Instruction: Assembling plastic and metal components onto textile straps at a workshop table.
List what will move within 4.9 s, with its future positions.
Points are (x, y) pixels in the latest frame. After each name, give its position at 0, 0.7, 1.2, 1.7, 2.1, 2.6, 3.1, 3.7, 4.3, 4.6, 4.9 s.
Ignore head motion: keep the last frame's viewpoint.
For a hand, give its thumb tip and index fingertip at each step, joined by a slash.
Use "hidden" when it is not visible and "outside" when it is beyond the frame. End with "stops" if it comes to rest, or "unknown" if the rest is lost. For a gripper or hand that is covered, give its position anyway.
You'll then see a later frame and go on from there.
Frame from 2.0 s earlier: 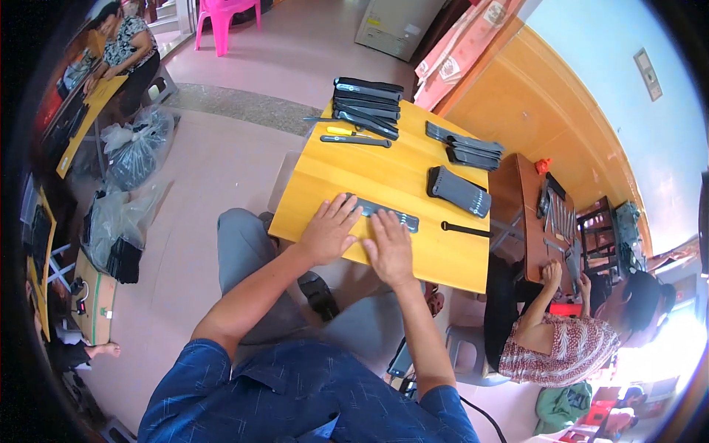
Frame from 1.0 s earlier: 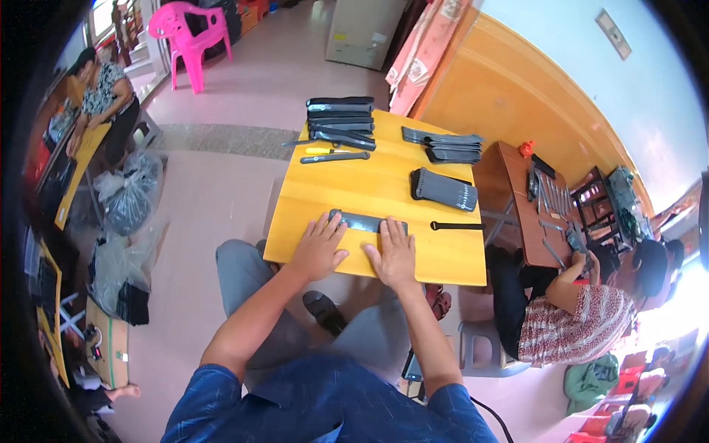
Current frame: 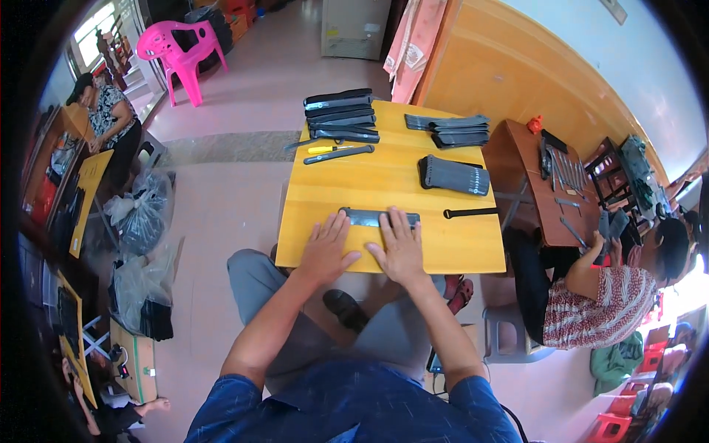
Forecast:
single black hook-and-loop strap: (471, 212) (472, 211) (462, 237) (447, 253) (414, 273) (378, 253) (379, 240) (381, 230) stops
left hand: (357, 254)/(345, 219) (356, 253)/(346, 217) (354, 252)/(347, 218) (361, 276)/(362, 250) (378, 284)/(379, 268) (345, 251)/(347, 254) (337, 236)/(337, 240) (339, 228)/(335, 232) (338, 222)/(334, 227) stops
right hand: (372, 245)/(391, 215) (429, 233)/(444, 210) (430, 254)/(435, 232) (421, 278)/(426, 253) (396, 276)/(397, 271) (408, 258)/(410, 255) (419, 241)/(417, 241) (421, 231)/(420, 231) stops

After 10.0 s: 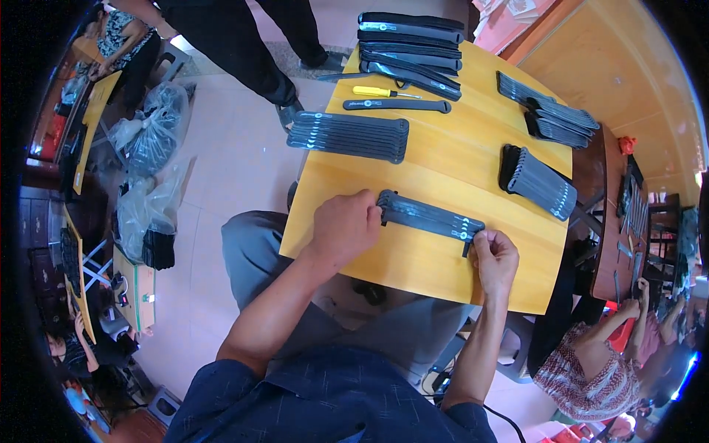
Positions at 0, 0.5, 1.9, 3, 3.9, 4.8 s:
left hand: (375, 209)/(367, 212) (377, 206)/(368, 209) (401, 251)/(407, 206) (400, 261)/(407, 214) (381, 242)/(388, 212) (381, 209)/(371, 207)
right hand: (479, 233)/(475, 238) (478, 230)/(480, 236) (443, 257)/(479, 233) (457, 256)/(477, 238) (476, 247)/(484, 237) (405, 213)/(402, 206)

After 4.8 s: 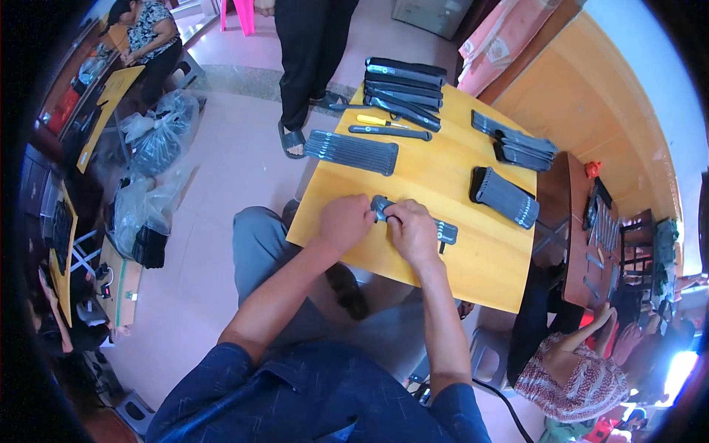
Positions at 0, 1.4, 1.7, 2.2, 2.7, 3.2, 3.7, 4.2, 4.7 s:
yellow-handled screwdriver: (381, 122) (381, 122) (381, 122) (381, 122) (381, 124) (362, 161) (343, 200) (358, 198) (360, 196)
left hand: (371, 215)/(363, 213) (371, 207)/(364, 211) (370, 208)/(362, 212) (375, 141)/(374, 137) (373, 120)/(374, 119) (359, 162)/(367, 154) (339, 204)/(346, 201) (351, 203)/(352, 203) (355, 200)/(352, 200)
right hand: (391, 218)/(389, 212) (380, 212)/(382, 213) (386, 214)/(388, 211) (408, 225)/(412, 218) (408, 227)/(413, 221) (400, 224)/(406, 220) (379, 220)/(388, 217) stops

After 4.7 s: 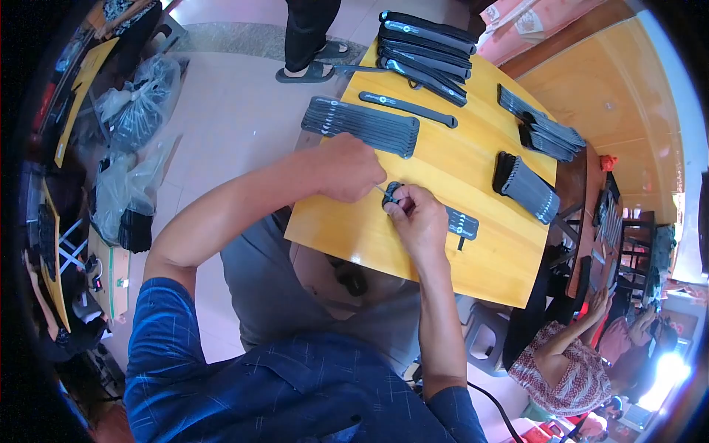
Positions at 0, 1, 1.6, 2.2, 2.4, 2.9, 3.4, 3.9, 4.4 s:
yellow-handled screwdriver: (372, 183) (371, 186) (372, 192) (373, 195) (375, 194) (365, 170) (385, 166) stops
left hand: (365, 184)/(360, 183) (364, 187)/(360, 183) (365, 195)/(361, 190) (363, 196)/(363, 193) (363, 196)/(362, 191) (373, 180)/(361, 170) (378, 180)/(370, 172) stops

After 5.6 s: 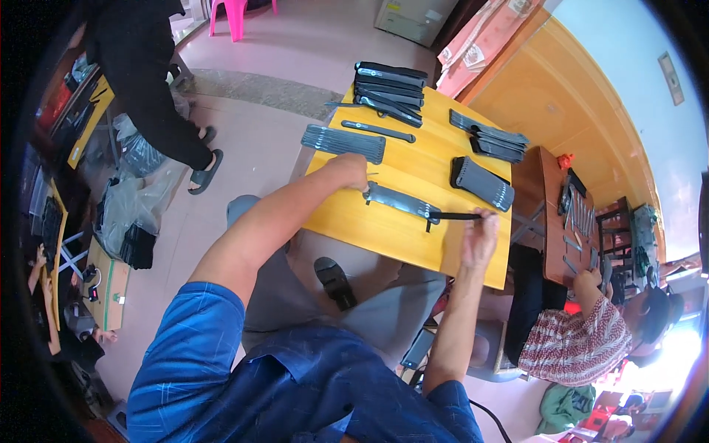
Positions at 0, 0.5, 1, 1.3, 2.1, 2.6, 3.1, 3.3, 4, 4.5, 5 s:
single black hook-and-loop strap: (460, 216) (520, 251) (478, 248) (477, 248) (477, 248) (477, 248) hidden hidden hidden hidden hidden
yellow-handled screwdriver: (367, 174) (330, 164) (296, 156) (305, 134) (356, 140) (401, 204) (392, 195) (384, 197) (386, 211) (387, 209) (376, 195)
wide sheet of gray straps: (343, 143) (353, 144) (347, 143) (370, 159) (402, 219) (484, 226) (456, 237) stops
left hand: (365, 191)/(357, 178) (348, 155)/(338, 147) (317, 133)/(311, 135) (328, 135)/(327, 134) (393, 157)/(390, 151) (427, 215)/(421, 208) (410, 207)/(406, 210) (404, 205)/(403, 210) (403, 224)/(401, 221) (403, 224)/(405, 210) (396, 201)/(403, 195)
right hand: (494, 217)/(490, 214) (531, 243)/(532, 243) (457, 234)/(463, 228) (442, 203)/(441, 192) (430, 260)/(426, 241) (442, 235)/(445, 225) (442, 240)/(441, 231) (441, 238)/(440, 231) (440, 237)/(440, 232) (441, 238)/(447, 226) (446, 240)/(451, 227)

